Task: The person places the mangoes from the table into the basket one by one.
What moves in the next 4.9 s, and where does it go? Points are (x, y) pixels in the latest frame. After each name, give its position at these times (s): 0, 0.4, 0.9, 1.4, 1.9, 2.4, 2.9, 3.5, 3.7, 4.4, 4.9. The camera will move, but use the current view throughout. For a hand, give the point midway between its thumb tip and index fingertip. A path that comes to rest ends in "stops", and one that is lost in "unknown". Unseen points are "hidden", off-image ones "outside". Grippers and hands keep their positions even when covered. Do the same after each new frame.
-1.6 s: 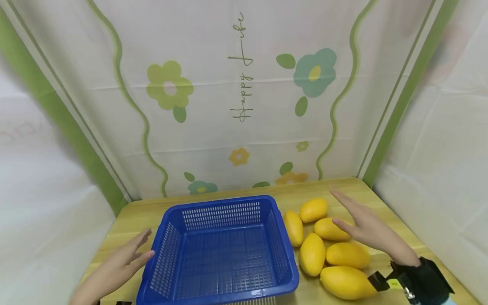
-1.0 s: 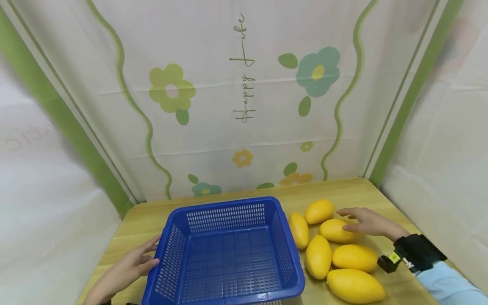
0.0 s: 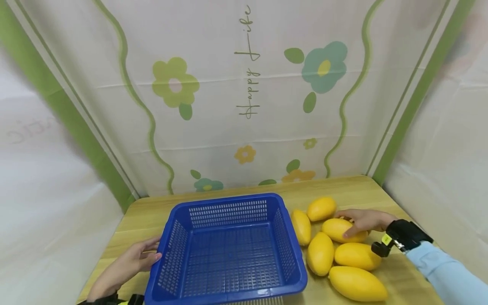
yellow mango: (344, 230) (343, 223) (342, 219) (338, 221) (332, 220) (325, 223) (320, 225) (314, 230) (310, 231) (298, 238) (288, 242)
right hand: (341, 230) (342, 219) (342, 215) (338, 215) (332, 216) (324, 219) (319, 221) (311, 228) (308, 229) (293, 235) (283, 239)

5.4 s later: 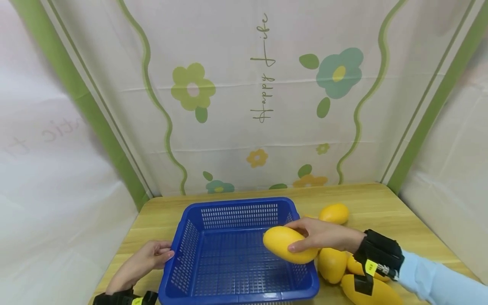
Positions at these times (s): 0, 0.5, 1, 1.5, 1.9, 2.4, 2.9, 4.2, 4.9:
yellow mango: (291, 245) (281, 245) (274, 248) (271, 257) (272, 264) (272, 269) (272, 276) stops
right hand: (284, 245) (275, 245) (267, 248) (266, 256) (267, 264) (266, 268) (266, 275) (278, 250) (311, 240)

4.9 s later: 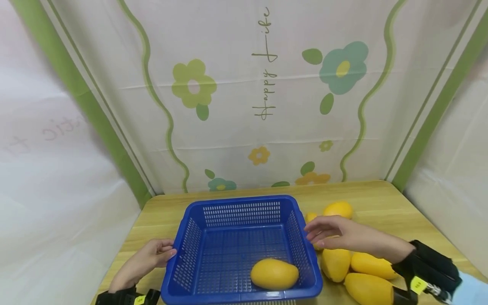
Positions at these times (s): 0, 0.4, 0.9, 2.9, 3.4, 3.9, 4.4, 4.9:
yellow mango: (372, 291) (372, 291) (372, 291) (368, 290) (366, 283) (358, 275) (350, 267) (337, 259)
right hand: (314, 239) (340, 244) (359, 262) (371, 289) (363, 277) unknown

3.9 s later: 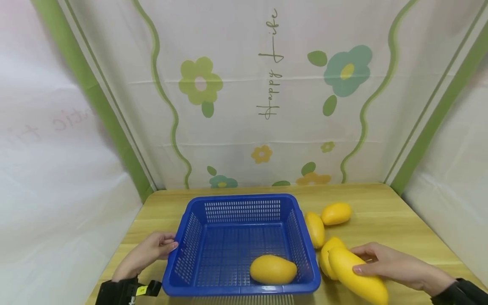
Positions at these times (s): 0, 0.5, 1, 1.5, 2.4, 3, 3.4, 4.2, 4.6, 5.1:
yellow mango: (355, 273) (348, 265) (335, 256) (323, 251) (310, 242) (302, 232) (297, 232) (284, 228) (279, 231) (274, 233)

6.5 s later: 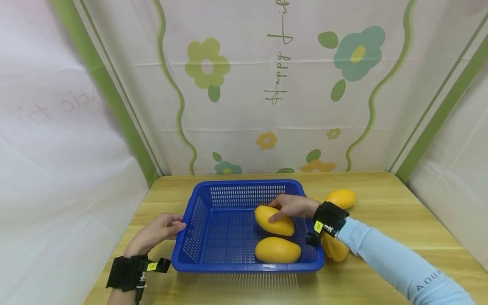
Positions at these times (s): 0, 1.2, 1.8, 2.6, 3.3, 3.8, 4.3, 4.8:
right hand: (267, 222) (267, 229) (270, 216) (281, 202) (293, 198) (312, 200) (334, 209) (352, 220)

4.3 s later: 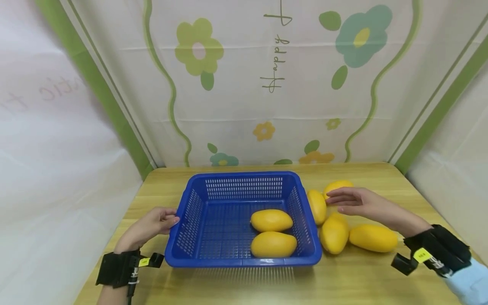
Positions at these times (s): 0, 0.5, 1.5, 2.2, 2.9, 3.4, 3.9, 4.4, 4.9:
yellow mango: (374, 238) (374, 238) (373, 242) (376, 247) (382, 246) (384, 240) (379, 229) (372, 226) (367, 224)
right hand: (334, 203) (352, 214) (370, 235) (370, 238) (374, 237) (380, 227) (373, 219) (367, 216) (362, 215)

